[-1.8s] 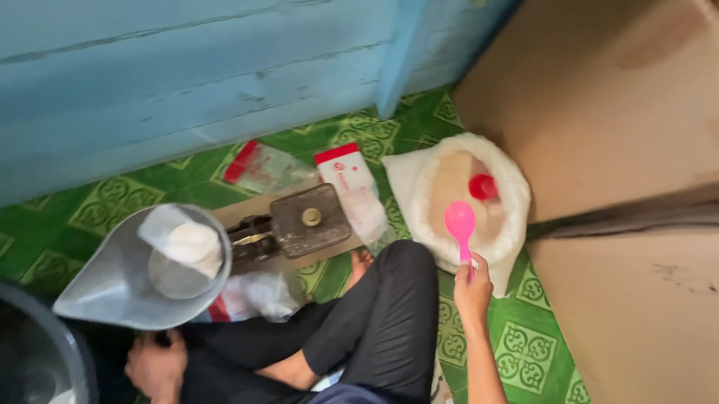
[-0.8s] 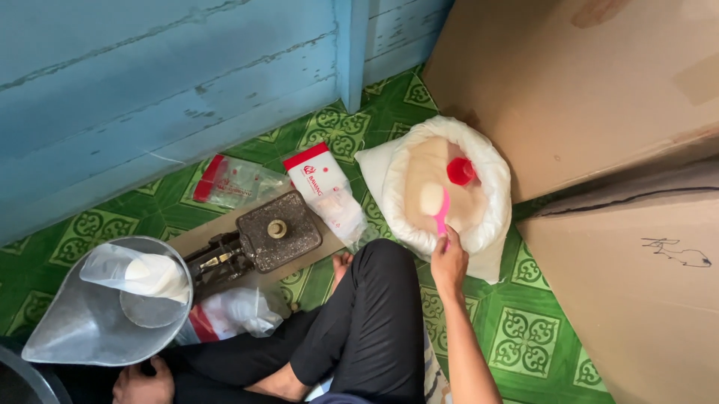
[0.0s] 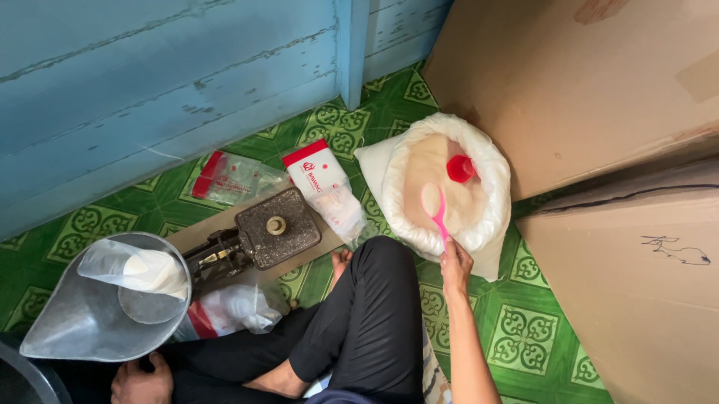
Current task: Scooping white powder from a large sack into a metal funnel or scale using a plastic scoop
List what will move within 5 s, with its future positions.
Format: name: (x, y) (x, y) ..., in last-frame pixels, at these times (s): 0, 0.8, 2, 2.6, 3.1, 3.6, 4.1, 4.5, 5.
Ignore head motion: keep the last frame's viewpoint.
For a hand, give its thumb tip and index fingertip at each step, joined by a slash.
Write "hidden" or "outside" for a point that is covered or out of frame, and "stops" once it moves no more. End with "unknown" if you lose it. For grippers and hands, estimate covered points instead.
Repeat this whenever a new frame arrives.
pink plastic scoop: (437, 213) (432, 217) (401, 199) (185, 235) (109, 259) (99, 267) (85, 283) (85, 286) (56, 308)
left hand: (155, 356)/(134, 356) (153, 355)/(135, 355) (149, 363)/(137, 367) (134, 377)/(124, 377) (130, 380)/(125, 380) (127, 383)/(123, 380) (129, 380)/(123, 379) (128, 380)/(124, 379) (131, 378)/(134, 376)
right hand: (449, 240)/(440, 238) (446, 242)/(436, 245) (430, 221)/(434, 207) (218, 229)/(218, 214) (131, 246)/(128, 234) (115, 253)/(114, 235) (95, 268)/(102, 249) (95, 276)/(103, 255) (62, 307)/(88, 290)

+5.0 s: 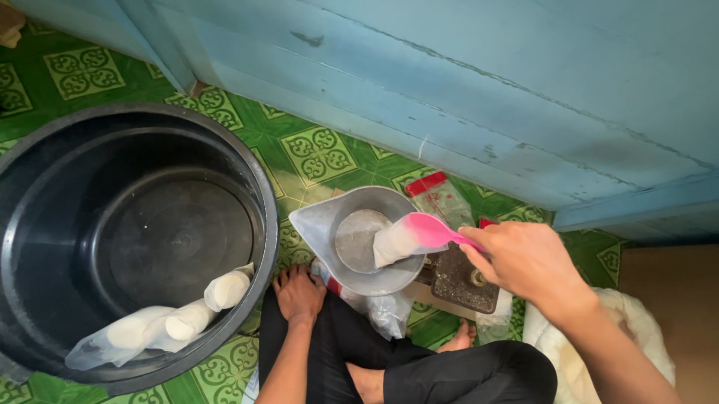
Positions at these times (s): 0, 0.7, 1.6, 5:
pink plastic scoop: (444, 233) (452, 232) (578, 311) (622, 397)
right hand: (468, 244)/(469, 240) (471, 248)/(480, 246) (578, 359)/(593, 343) outside

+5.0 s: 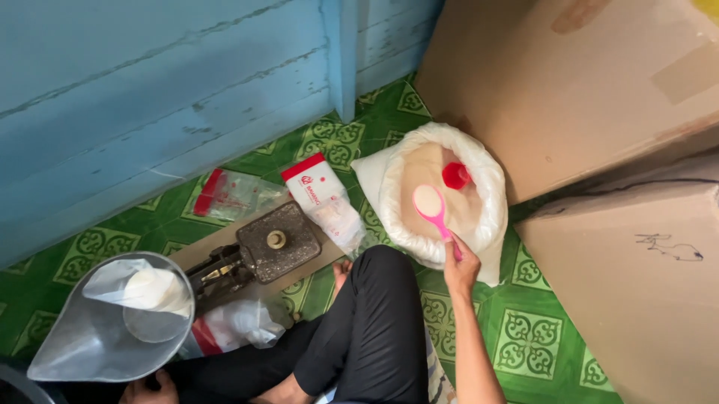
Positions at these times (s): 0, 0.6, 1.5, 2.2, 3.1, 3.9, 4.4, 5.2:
pink plastic scoop: (435, 217) (344, 205) (115, 250) (86, 272) (59, 277) (52, 278) stops
small clear bag of white powder: (144, 286) (144, 286) (80, 301) (99, 299) (122, 290) stops
left hand: (163, 375)/(146, 365) (165, 396)/(143, 385) (45, 341)/(16, 317) (39, 349)/(29, 338) outside stops
right hand: (447, 245)/(452, 232) (382, 218)/(383, 204) (142, 238)/(135, 222) (98, 254)/(102, 244) (72, 263)/(75, 246) (66, 263)/(72, 244) (66, 260)/(67, 244) (66, 259)/(73, 238)

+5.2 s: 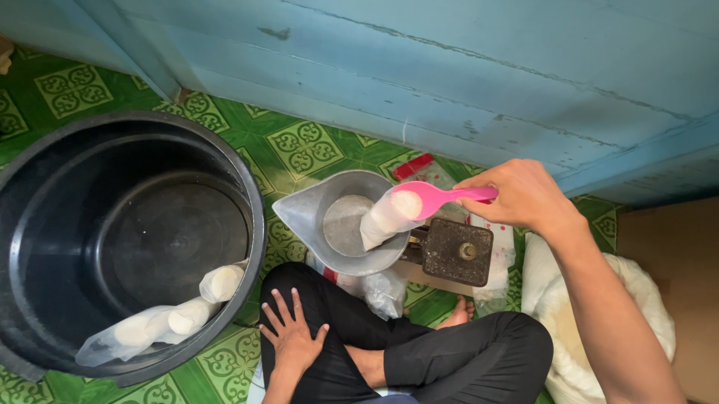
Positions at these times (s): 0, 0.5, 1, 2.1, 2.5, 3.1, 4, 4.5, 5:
pink plastic scoop: (435, 198) (434, 197) (430, 198) (438, 204) (470, 204) (512, 271) (538, 233) (442, 144) (434, 142)
small clear bag of white powder: (383, 220) (383, 220) (383, 220) (383, 220) (383, 220) (383, 220) (383, 220) (393, 208) (388, 209)
left hand: (327, 328)/(291, 292) (327, 327)/(291, 292) (327, 326)/(291, 291) (327, 325)/(291, 290) (327, 326)/(291, 290) (323, 323)/(288, 287) (383, 265)/(364, 267) (399, 193)/(379, 173) (390, 196)/(378, 174)
right hand: (466, 202)/(466, 187) (464, 203)/(464, 188) (460, 205)/(459, 187) (464, 214)/(462, 198) (501, 217)/(506, 203) (536, 305)/(530, 293) (509, 271)/(511, 270) (405, 199)/(426, 182) (408, 193)/(419, 180)

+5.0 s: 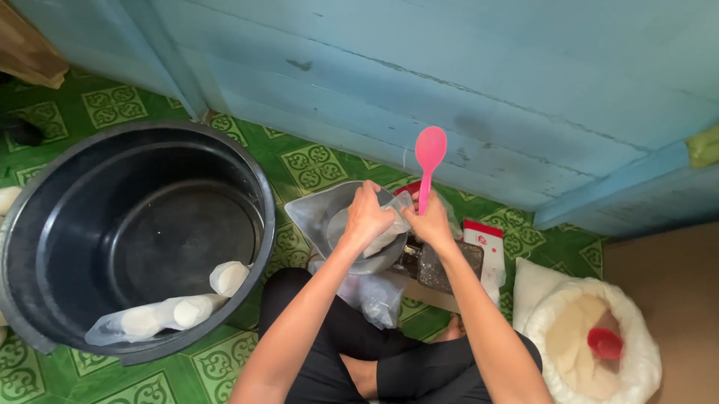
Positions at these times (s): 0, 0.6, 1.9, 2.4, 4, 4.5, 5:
pink plastic scoop: (428, 166) (418, 163) (443, 177) (548, 268) (615, 375) (617, 381) (633, 376)
small clear bag of white powder: (385, 224) (376, 225) (399, 226) (390, 242) stops
left hand: (387, 211)/(377, 191) (363, 220)/(358, 197) (401, 231)/(391, 204) (356, 273)/(351, 259) unknown
right hand: (405, 211)/(414, 200) (396, 215)/(402, 201) (417, 220)/(435, 219) (545, 310)/(529, 318) outside/(603, 399) outside outside

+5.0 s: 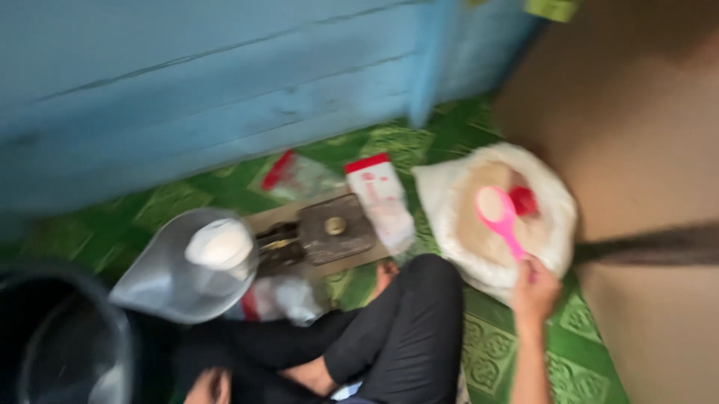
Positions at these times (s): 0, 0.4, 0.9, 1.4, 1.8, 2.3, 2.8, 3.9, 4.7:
pink plastic scoop: (503, 224) (430, 207) (248, 227) (197, 238) (181, 240) (177, 241) (173, 239) (208, 236) (211, 232)
left hand: (221, 376)/(221, 373) (190, 338)/(185, 340) (181, 327)/(180, 327) stops
right hand: (523, 263)/(523, 254) (468, 228)/(473, 215) (280, 234)/(277, 210) (215, 238)/(220, 219) (194, 240)/(206, 222) (185, 239)/(205, 218) (179, 239)/(200, 216) (230, 238)/(230, 218) (235, 237)/(234, 217)

